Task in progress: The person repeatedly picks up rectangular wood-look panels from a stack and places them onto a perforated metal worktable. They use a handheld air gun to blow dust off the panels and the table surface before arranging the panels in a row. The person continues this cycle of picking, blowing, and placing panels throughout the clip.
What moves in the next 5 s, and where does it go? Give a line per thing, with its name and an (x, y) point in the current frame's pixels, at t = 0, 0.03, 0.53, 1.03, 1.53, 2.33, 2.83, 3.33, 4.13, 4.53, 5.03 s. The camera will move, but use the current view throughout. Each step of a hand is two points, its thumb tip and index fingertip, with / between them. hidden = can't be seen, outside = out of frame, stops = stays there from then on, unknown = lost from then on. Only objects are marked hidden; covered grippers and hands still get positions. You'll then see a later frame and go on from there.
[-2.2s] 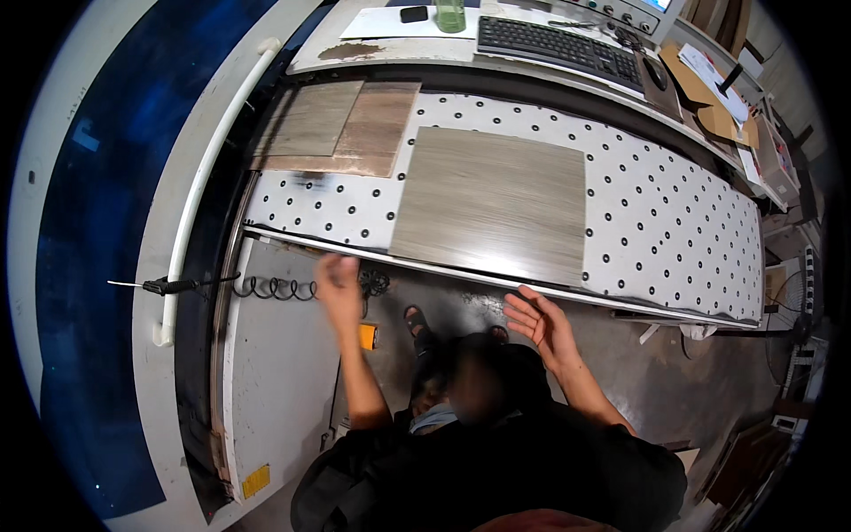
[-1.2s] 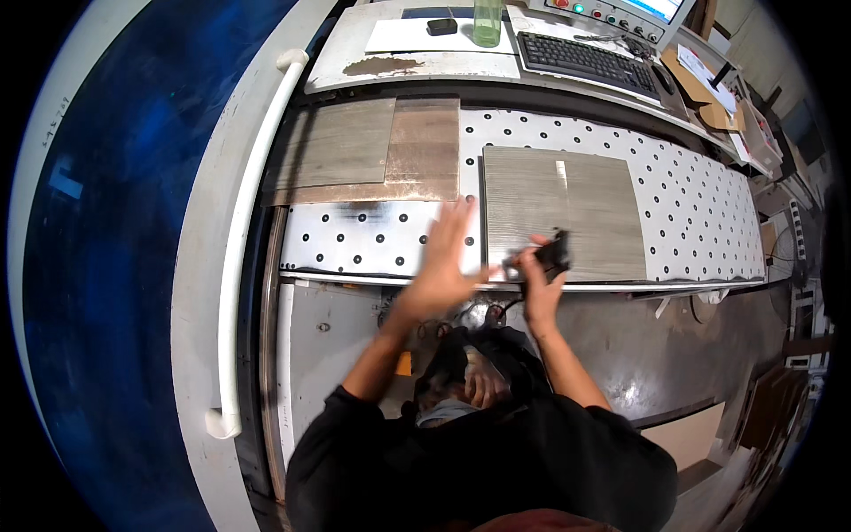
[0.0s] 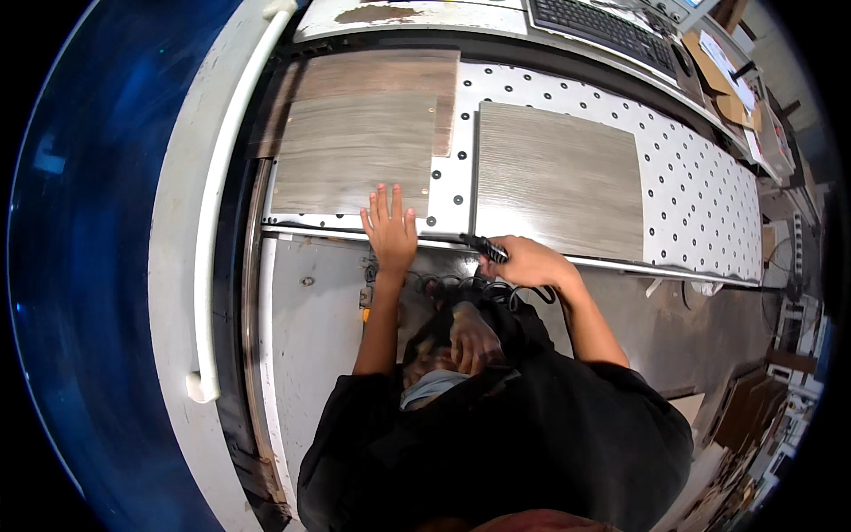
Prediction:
black air gun with coiled hose: (487, 247) (493, 254) (609, 268) (372, 251) (284, 199) (191, 272) (188, 333) (199, 333) stops
grey wood-look panel: (355, 156) (355, 154) (357, 156) (357, 157) (357, 157) (357, 157) (357, 157) (364, 153) (569, 213) (658, 246) (671, 232)
left hand: (413, 210)/(397, 187) (411, 211)/(397, 188) (408, 213)/(394, 191) (381, 251)/(380, 230) (275, 175)/(290, 185) (205, 255)/(203, 258) (221, 284)/(187, 303) (295, 186)/(275, 181) (462, 199)/(452, 176) (470, 180)/(468, 160) (388, 169)/(363, 147)
right hand: (489, 260)/(492, 252) (492, 271)/(493, 262) (599, 285)/(599, 283) (405, 285)/(394, 244) (490, 190)/(488, 177) (516, 167)/(513, 164) (482, 179)/(477, 178) (395, 216)/(423, 181) (630, 308)/(621, 297) (663, 290)/(662, 294) (670, 268)/(677, 294)

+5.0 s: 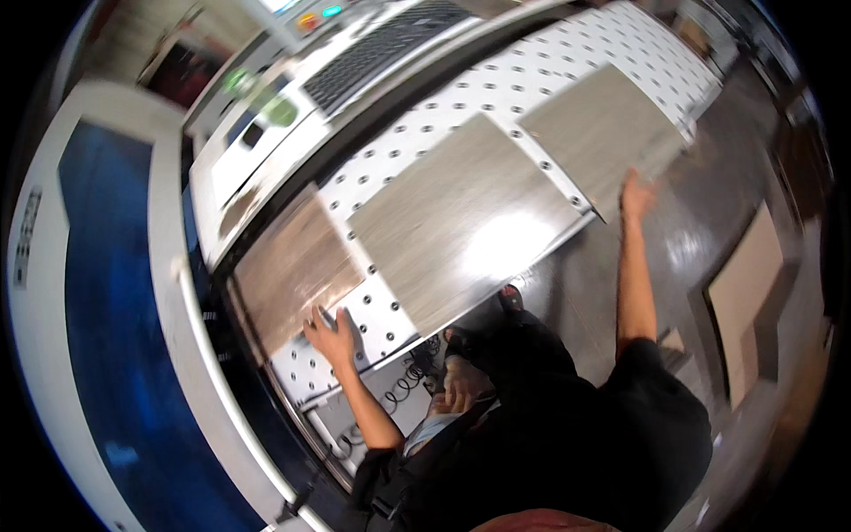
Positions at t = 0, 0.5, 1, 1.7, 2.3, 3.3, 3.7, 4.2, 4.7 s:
grey wood-look panel: (468, 221) (449, 224) (383, 262) (272, 299) (261, 288) (252, 298) (257, 299) (250, 304) (248, 306)
left hand: (341, 312)/(314, 309) (322, 311)/(290, 320) (300, 327)/(276, 331) (324, 321)/(301, 343) (297, 308)/(275, 334) (274, 329)/(260, 346) (276, 334)/(262, 348) stops
right hand: (631, 170)/(658, 181) (534, 187)/(542, 161) (465, 211)/(471, 188) (387, 357)/(371, 339) (388, 352)/(372, 337) (333, 305)/(314, 280) (331, 313)/(313, 287) (298, 344)/(282, 316) (298, 339)/(282, 315)

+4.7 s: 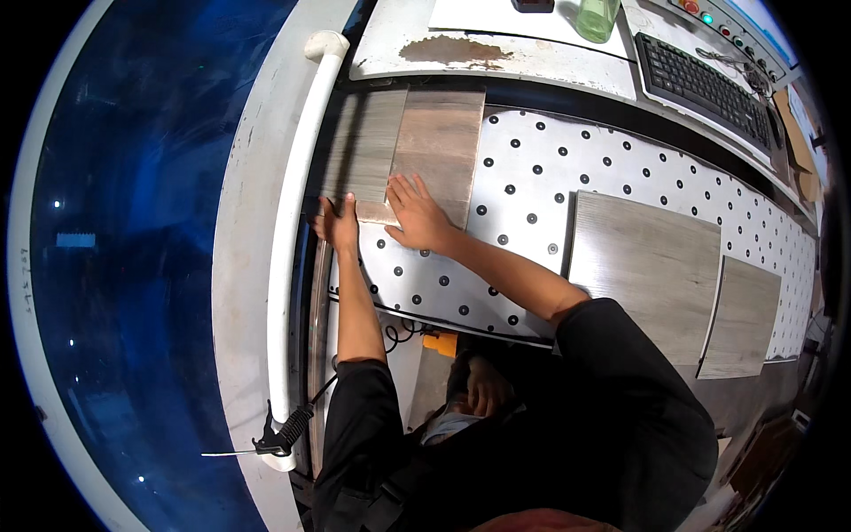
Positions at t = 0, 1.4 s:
left hand: (352, 196)/(320, 197) (382, 224)/(353, 209)
right hand: (389, 227)/(391, 188) (433, 282)/(424, 259)

